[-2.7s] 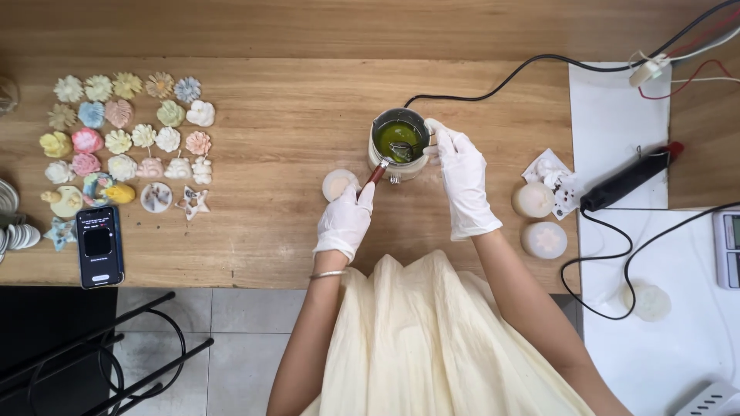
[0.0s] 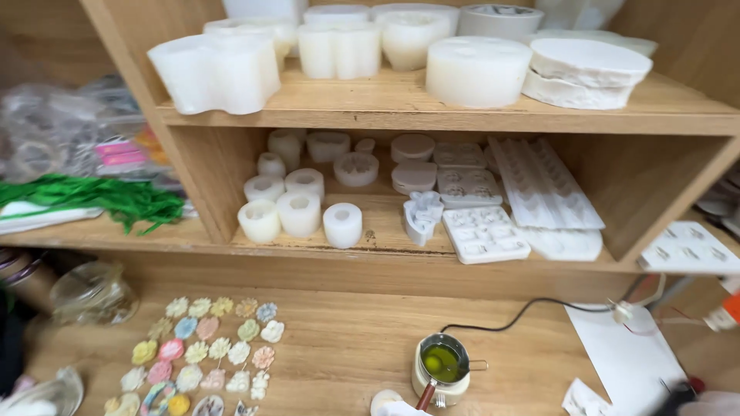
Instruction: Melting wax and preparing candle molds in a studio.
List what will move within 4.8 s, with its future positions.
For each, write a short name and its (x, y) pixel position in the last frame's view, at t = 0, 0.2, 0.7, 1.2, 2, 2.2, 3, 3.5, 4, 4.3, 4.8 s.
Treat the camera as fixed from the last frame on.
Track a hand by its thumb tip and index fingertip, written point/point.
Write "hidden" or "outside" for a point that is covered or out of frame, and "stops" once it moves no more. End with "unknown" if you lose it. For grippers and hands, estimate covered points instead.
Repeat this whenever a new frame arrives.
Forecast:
round translucent silicone mold with small holes: (476, 70) (476, 70) (476, 70) (476, 70) (528, 56) (520, 57) (517, 69) (501, 67) (501, 67) (501, 67) hidden
stack of two flat white round molds: (586, 73) (586, 73) (586, 73) (586, 73) (603, 58) (622, 62) (617, 105) (608, 106) (600, 76) stops

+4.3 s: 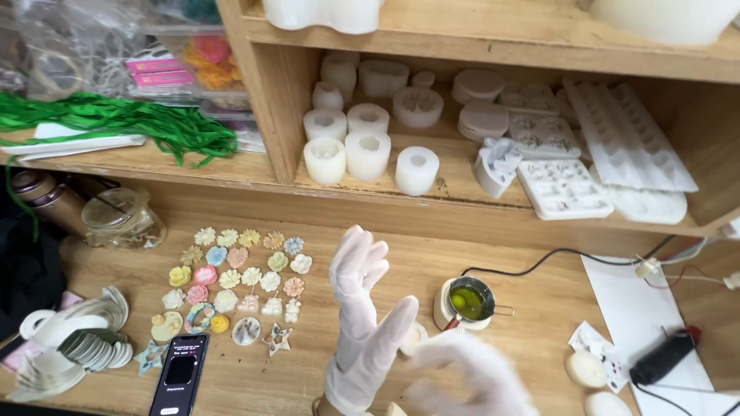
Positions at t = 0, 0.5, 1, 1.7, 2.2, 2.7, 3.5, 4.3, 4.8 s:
small metal pot with wooden handle: (469, 300) (469, 300) (469, 300) (469, 300) (469, 300) (469, 300) (469, 300) (469, 300) (502, 299)
metal stirring spoon: (491, 310) (491, 310) (491, 310) (491, 310) (491, 310) (491, 310) (491, 310) (491, 310) (508, 282)
left hand: (415, 300)/(374, 249) (429, 318)/(406, 250) (455, 313)/(465, 309) (718, 357)/(717, 317) outside outside outside (514, 359)/(483, 327) (503, 343)/(496, 354)
right hand: (431, 383)/(424, 356) outside (510, 373)/(509, 380) outside outside outside outside (553, 315)/(561, 302) (550, 298)/(543, 292)

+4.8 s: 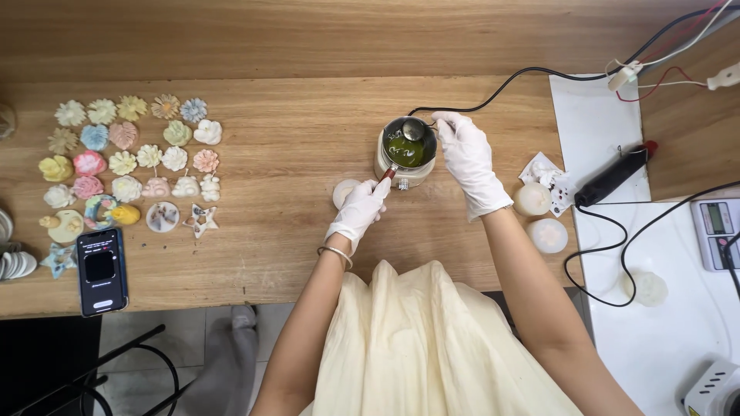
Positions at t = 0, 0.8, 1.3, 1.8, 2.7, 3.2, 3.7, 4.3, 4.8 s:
metal stirring spoon: (423, 128) (418, 137) (417, 152) (421, 129) (420, 122) (418, 147) (419, 133) (434, 152) (434, 152)
left hand: (390, 181)/(389, 195) (384, 185)/(387, 197) (385, 183)/(388, 197) (387, 181)/(390, 197) (385, 179)/(388, 195) (388, 179)/(389, 196) (388, 178)/(389, 196) (390, 178)/(391, 196) (367, 225)/(364, 216)
right hand: (438, 125)/(434, 122) (443, 131)/(435, 129) (433, 138)/(426, 138) (439, 130)/(434, 121) (440, 127)/(434, 121) (438, 140)/(428, 144) (432, 138)/(430, 128) (460, 154)/(451, 158) (410, 185)/(403, 196)

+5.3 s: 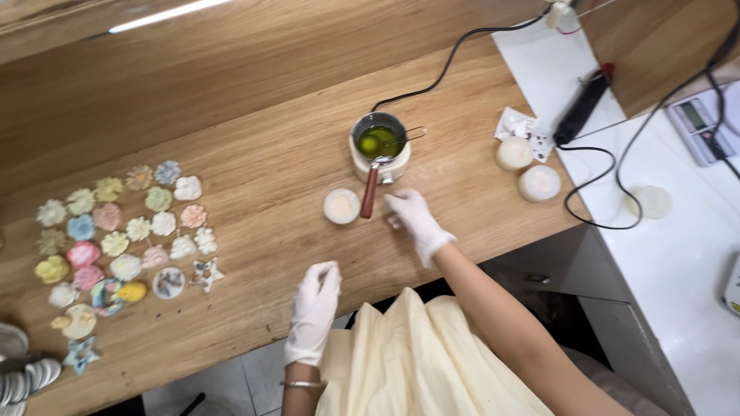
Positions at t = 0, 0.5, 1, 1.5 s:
left hand: (336, 270)/(338, 268) (455, 314)/(439, 309) (446, 319)/(420, 317) (429, 283)/(416, 293)
right hand: (387, 195)/(389, 204) (416, 237)/(406, 231) (396, 228)/(383, 227) (358, 248)/(347, 251)

